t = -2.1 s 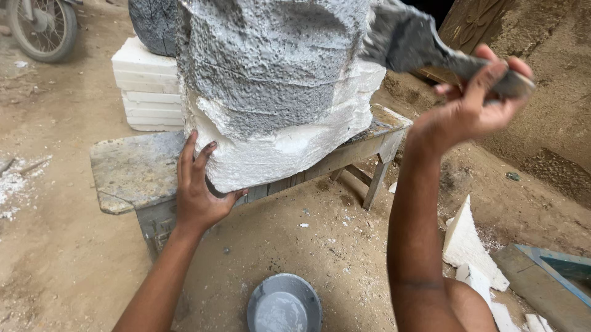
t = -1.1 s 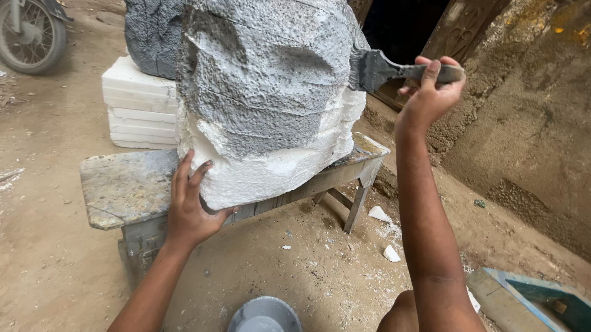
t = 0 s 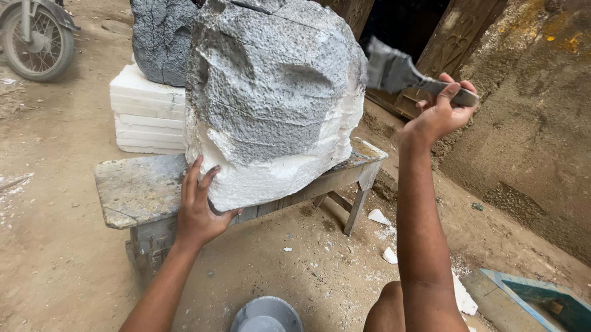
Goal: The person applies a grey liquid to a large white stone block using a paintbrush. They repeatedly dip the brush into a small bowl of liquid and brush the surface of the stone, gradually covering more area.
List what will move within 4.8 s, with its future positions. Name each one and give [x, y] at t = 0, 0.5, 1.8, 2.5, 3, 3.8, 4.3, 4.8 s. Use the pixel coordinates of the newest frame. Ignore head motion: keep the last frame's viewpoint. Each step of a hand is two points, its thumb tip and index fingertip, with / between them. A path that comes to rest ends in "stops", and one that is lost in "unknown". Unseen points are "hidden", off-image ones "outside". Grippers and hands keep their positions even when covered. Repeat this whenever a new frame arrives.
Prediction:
paintbrush with grey-coated bristles: [417, 80] [406, 84] [403, 132] [316, 261] [295, 288] [300, 298] [303, 294] [280, 315]
left hand: [243, 209]/[217, 168] [245, 212]/[217, 168] [247, 212]/[219, 168] [250, 212]/[218, 167] [245, 217]/[199, 160] [223, 243]/[211, 245] [268, 265]/[252, 266] [284, 270]/[271, 267]
right hand: [453, 85]/[460, 83] [445, 88]/[449, 88] [445, 127]/[436, 130] [310, 265]/[305, 259] [295, 285]/[291, 288] [300, 299]/[298, 298] [298, 295]/[293, 293] [288, 317]/[280, 315]

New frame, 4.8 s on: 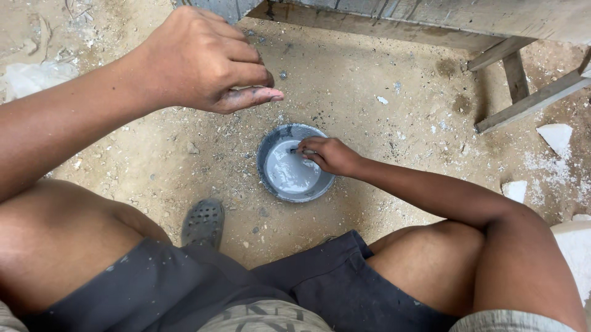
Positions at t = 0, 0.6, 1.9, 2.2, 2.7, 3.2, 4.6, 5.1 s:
paintbrush with grey-coated bristles: [300, 151] [304, 154] [321, 124] [307, 134] [340, 153] [398, 83] hidden hidden
left hand: [271, 97]/[254, 81] [269, 105]/[251, 87] [247, 98]/[233, 75] [249, 99]/[233, 75] [249, 96]/[232, 77] [260, 87]/[247, 73] outside outside
right hand: [307, 158]/[300, 151] [312, 156]/[304, 153] [326, 119]/[327, 114] [329, 141]/[313, 138] [384, 156]/[354, 167] [447, 85]/[443, 79] unknown

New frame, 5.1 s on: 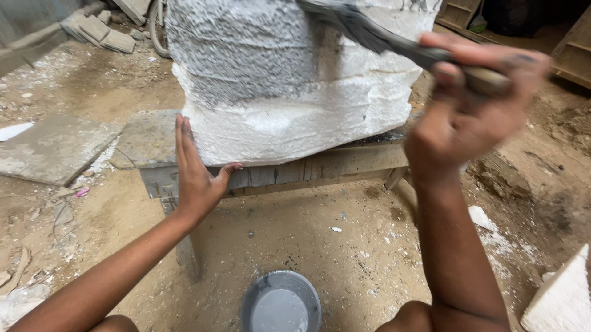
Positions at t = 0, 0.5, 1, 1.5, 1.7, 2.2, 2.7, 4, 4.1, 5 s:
paintbrush with grey-coated bristles: [406, 48] [400, 63] [396, 78] [390, 83] [379, 86] [381, 93] [402, 77] [416, 46] [428, 35] [431, 28]
right hand: [454, 54]/[470, 47] [456, 65]/[466, 59] [443, 74]/[454, 71] [441, 84]/[439, 89] [444, 78]/[436, 75] [442, 85]/[436, 92] [459, 67]/[458, 72] [457, 48]/[473, 40] [457, 39]/[504, 18] [484, 30]/[543, 7]

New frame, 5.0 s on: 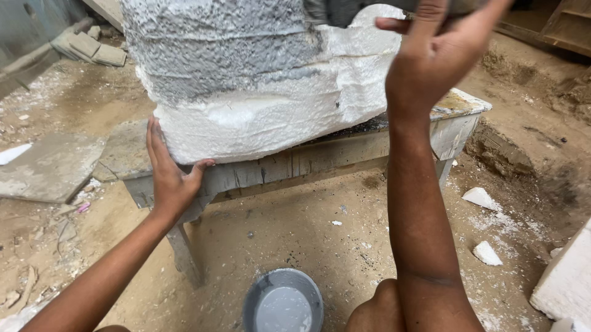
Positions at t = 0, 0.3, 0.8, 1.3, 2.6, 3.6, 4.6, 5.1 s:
paintbrush with grey-coated bristles: [388, 5] [390, 12] [398, 31] [393, 41] [378, 52] [380, 56] [390, 47] [367, 59]
right hand: outside [447, 6]/outside [443, 20]/[515, 5] [407, 26]/outside [404, 57]/[420, 52] [406, 56]/[422, 43] [410, 68]/[433, 47] [409, 51]/[414, 49]

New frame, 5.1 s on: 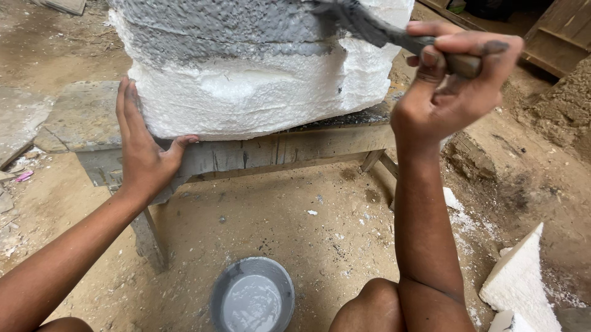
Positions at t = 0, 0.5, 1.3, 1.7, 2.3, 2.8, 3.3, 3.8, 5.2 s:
paintbrush with grey-coated bristles: [399, 38] [402, 50] [393, 57] [408, 49] [386, 51] [369, 44] [375, 32] [371, 36] [444, 2]
right hand: [450, 35]/[459, 34] [450, 41]/[453, 42] [429, 52]/[431, 51] [445, 45]/[462, 47] [424, 45]/[429, 46] [417, 31]/[418, 25] [427, 7]/[426, 5] outside [500, 22]/[515, 12]

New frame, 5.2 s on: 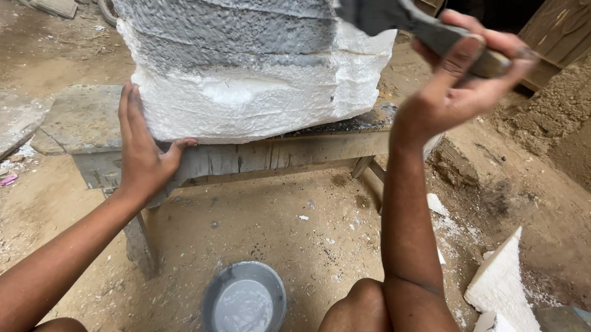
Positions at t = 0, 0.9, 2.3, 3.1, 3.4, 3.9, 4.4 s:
paintbrush with grey-coated bristles: [420, 26] [490, 27] [398, 182] [371, 156] [368, 154] stops
large white block partly painted grey: [257, 39] [257, 39] [234, 63] [251, 69] [264, 88] [276, 101] [274, 104]
left hand: [195, 139]/[129, 86] [185, 148]/[114, 91] [137, 144]/[113, 103] [125, 127]/[122, 94] [148, 124]/[126, 97] [81, 98]/[75, 79] [109, 92]/[125, 83]
right hand: [467, 45]/[480, 37] [509, 64]/[501, 60] [374, 126]/[380, 112] [385, 85]/[375, 90] [378, 84]/[367, 96] stops

